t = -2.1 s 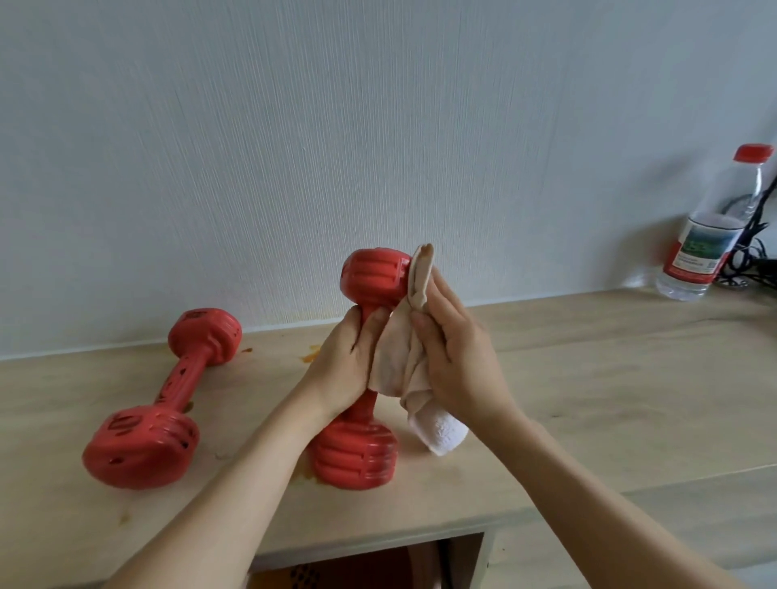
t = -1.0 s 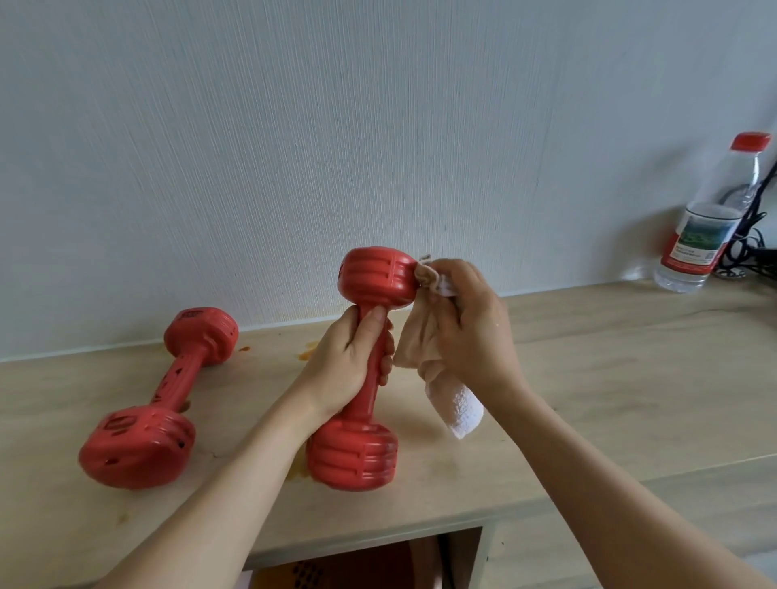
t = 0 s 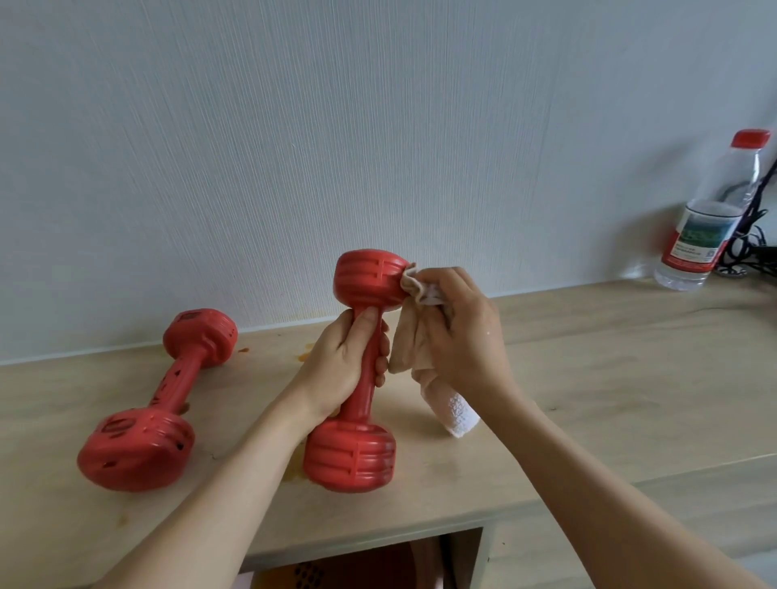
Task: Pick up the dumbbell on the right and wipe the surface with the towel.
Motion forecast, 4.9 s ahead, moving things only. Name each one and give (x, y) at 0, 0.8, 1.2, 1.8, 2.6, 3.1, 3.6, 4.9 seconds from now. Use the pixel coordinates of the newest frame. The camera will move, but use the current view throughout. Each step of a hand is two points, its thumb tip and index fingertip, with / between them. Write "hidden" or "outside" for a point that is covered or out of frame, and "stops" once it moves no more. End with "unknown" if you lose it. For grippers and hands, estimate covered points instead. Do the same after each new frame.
red dumbbell: (362, 370) (366, 372) (368, 368) (368, 367) (377, 372) (384, 375) (382, 377) (378, 364)
stained white towel: (421, 346) (423, 354) (449, 348) (408, 339) (438, 330) (456, 323) (450, 330) (479, 396)
left hand: (376, 306)/(389, 328) (381, 308)/(390, 333) (403, 309)/(401, 322) (387, 305)/(396, 329) (400, 309)/(406, 333) (416, 316)/(412, 337) (418, 319)/(414, 338) (402, 305)/(400, 322)
right hand: (430, 302)/(407, 281) (420, 283)/(401, 297) (441, 279)/(419, 286) (406, 305)/(390, 272) (433, 273)/(403, 251) (457, 261)/(425, 252) (403, 248)/(422, 283) (456, 284)/(468, 324)

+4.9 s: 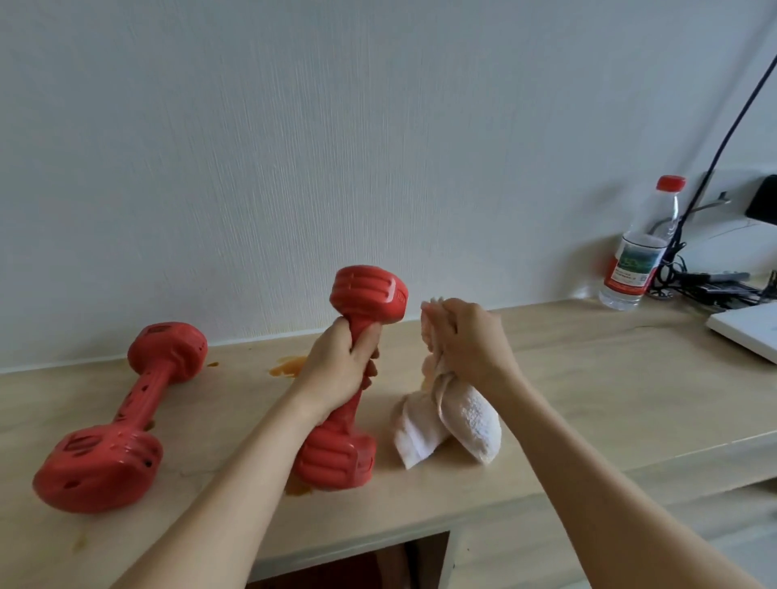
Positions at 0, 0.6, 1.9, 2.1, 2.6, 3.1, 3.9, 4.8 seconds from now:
red dumbbell: (352, 378) (347, 378) (343, 379) (354, 395) (354, 398) (354, 400) (355, 385) (364, 391)
stained white towel: (447, 407) (450, 360) (443, 292) (367, 313) (368, 314) (358, 313) (374, 307) (410, 336)
left hand: (376, 321)/(374, 337) (370, 321)/(368, 337) (375, 355)/(365, 342) (388, 376)/(390, 371) (382, 373)/(386, 368) (381, 373)/(386, 379) (373, 388)/(358, 359) (387, 405)/(383, 371)
right hand: (427, 302)/(437, 339) (450, 358)/(442, 325) (440, 265)/(442, 257) (354, 322)/(377, 264) (345, 324)/(368, 275) (334, 319)/(364, 274) (332, 321)/(383, 271) (378, 340)/(397, 291)

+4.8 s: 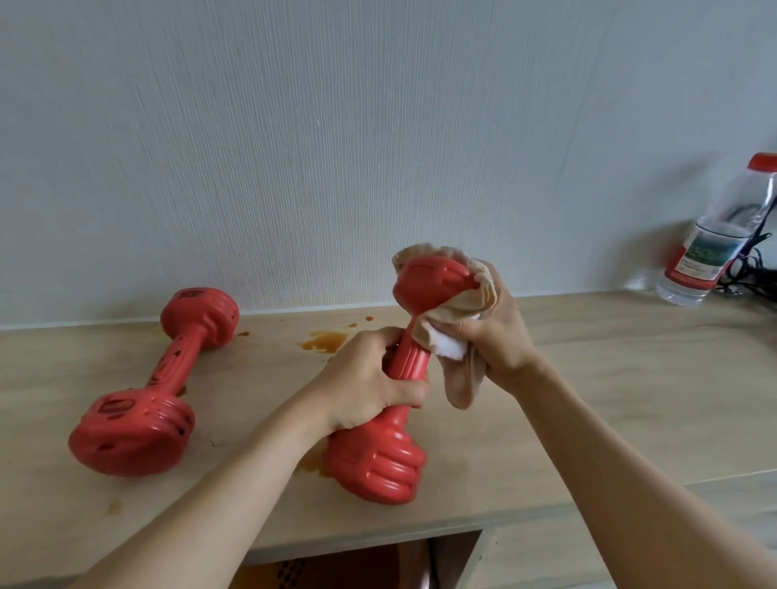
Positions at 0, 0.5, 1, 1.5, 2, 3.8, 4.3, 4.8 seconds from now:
red dumbbell: (406, 374) (401, 354) (395, 355) (404, 357) (397, 357) (387, 364) (388, 361) (382, 355)
stained white towel: (459, 318) (434, 276) (426, 278) (453, 296) (449, 294) (428, 305) (430, 318) (451, 344)
left hand: (430, 390)/(426, 354) (426, 350)/(397, 324) (419, 367)/(416, 363) (438, 360)/(430, 342) (425, 368)/(420, 346) (423, 360)/(404, 351) (421, 349)/(410, 346) (408, 338)/(396, 339)
right hand: (426, 320)/(446, 268) (392, 286)/(445, 232) (379, 290)/(441, 232) (417, 304)/(451, 254) (412, 304)/(452, 244) (427, 298)/(422, 252) (435, 280)/(414, 293) (448, 332)/(436, 329)

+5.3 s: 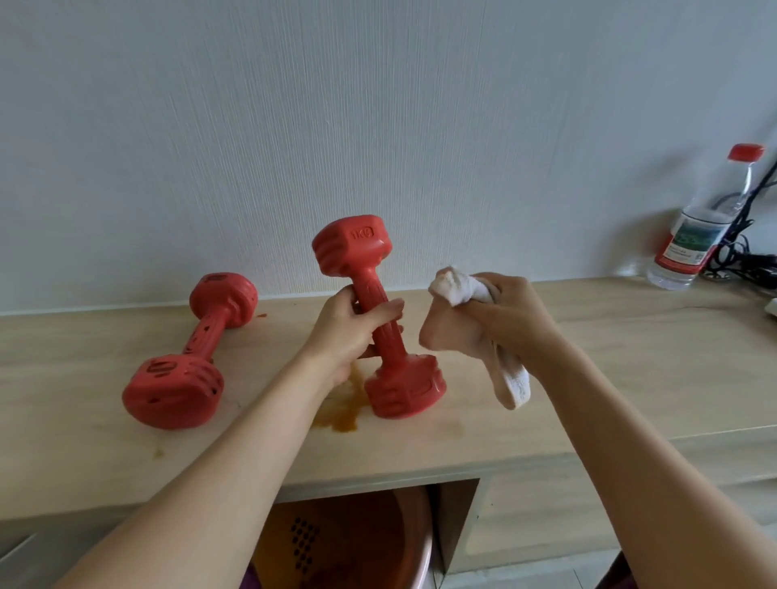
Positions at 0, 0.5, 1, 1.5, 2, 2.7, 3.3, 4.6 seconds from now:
red dumbbell: (379, 318) (406, 323) (377, 291) (377, 269) (360, 268) (418, 278) (572, 294) (616, 301)
stained white towel: (467, 325) (432, 316) (475, 333) (444, 390) (474, 378) (498, 296) (651, 266) (673, 286)
left hand: (404, 300)/(389, 297) (426, 304)/(426, 291) (392, 262)/(386, 272) (384, 240)/(382, 252) (373, 250)/(363, 255) (419, 257)/(428, 268) (581, 266)/(583, 284) (632, 310)/(614, 293)
right hand: (452, 298)/(453, 296) (433, 249)/(408, 300) (464, 277)/(444, 306) (449, 289)/(374, 321) (443, 318)/(443, 332) (519, 268)/(502, 268) (678, 242)/(678, 247) (690, 275)/(695, 280)

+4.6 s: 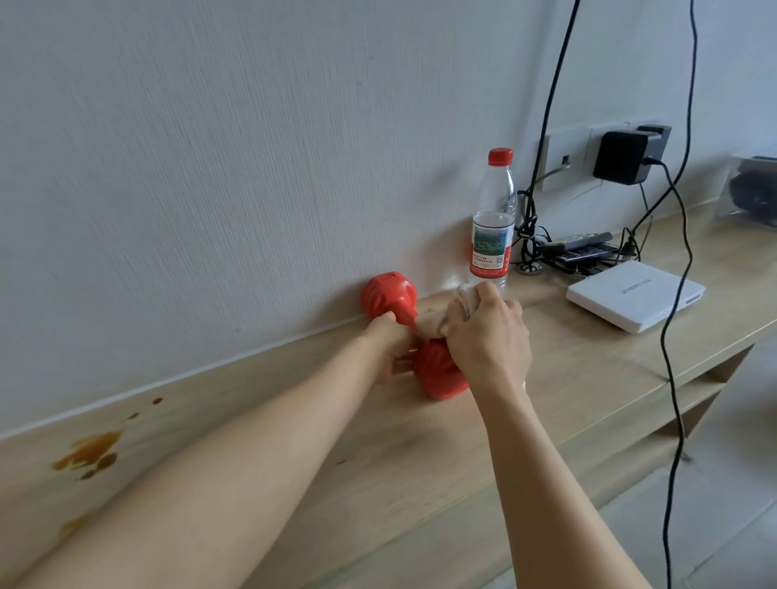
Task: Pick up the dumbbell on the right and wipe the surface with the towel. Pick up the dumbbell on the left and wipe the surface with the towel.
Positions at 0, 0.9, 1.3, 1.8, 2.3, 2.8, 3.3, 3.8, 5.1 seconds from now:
red dumbbell: (414, 334) (390, 341) stops
red dumbbell: outside outside outside outside (42, 497) (177, 464) (188, 463) (178, 466) (174, 479)
stained white towel: (452, 311) (256, 366) outside outside (59, 464) (177, 424) (137, 473) (132, 468) (120, 490)
left hand: (430, 341)/(419, 321) (239, 389)/(240, 387) outside outside outside outside/(70, 526) outside/(55, 549) outside/(60, 541) outside/(23, 569)
right hand: (460, 298)/(472, 300) (259, 340)/(279, 324) outside outside/(18, 452) (34, 439)/(83, 414) (157, 405)/(184, 388) (131, 481)/(99, 484) (166, 477)/(98, 486) (130, 518)/(101, 494)

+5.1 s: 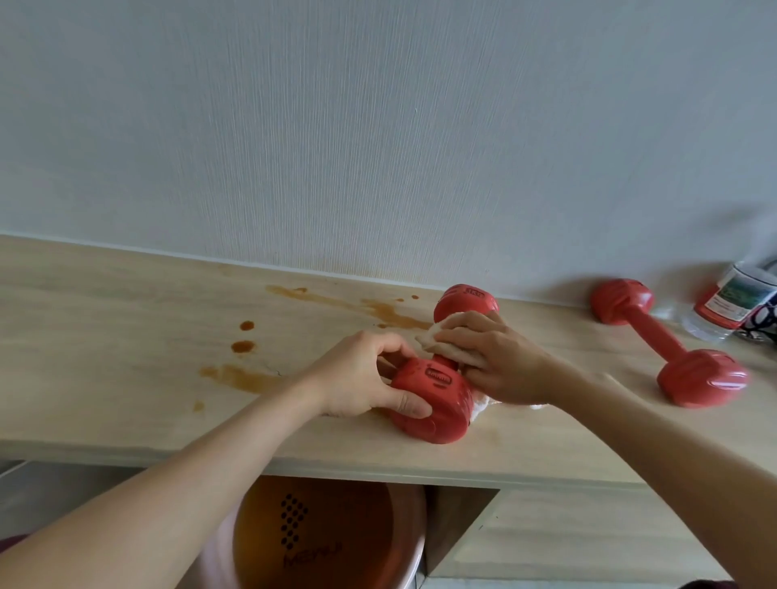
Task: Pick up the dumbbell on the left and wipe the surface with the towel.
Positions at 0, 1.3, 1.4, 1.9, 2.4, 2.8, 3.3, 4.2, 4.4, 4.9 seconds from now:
red dumbbell: (447, 358) (441, 351) (433, 350) (425, 347) (420, 346) (419, 347) (416, 346) (414, 346) (411, 345) (400, 348)
stained white towel: (452, 346) (459, 336) (455, 336) (459, 365) (459, 367) (455, 364) (451, 362) (451, 364) (460, 396) (451, 392)
left hand: (434, 413)/(432, 363) (424, 409)/(418, 371) (410, 406)/(406, 372) (420, 431)/(429, 349) (419, 428)/(413, 355) (421, 425)/(410, 361) (417, 421)/(404, 360) (416, 426)/(420, 346) (401, 421)/(404, 347) (393, 424)/(379, 363)
right hand: (464, 367)/(428, 343) (469, 348)/(423, 320) (462, 340)/(417, 313) (447, 354)/(405, 345) (446, 346)/(398, 334) (441, 341)/(396, 322) (438, 342)/(393, 324) (436, 338)/(391, 314) (439, 372)/(385, 339) (434, 371)/(385, 342)

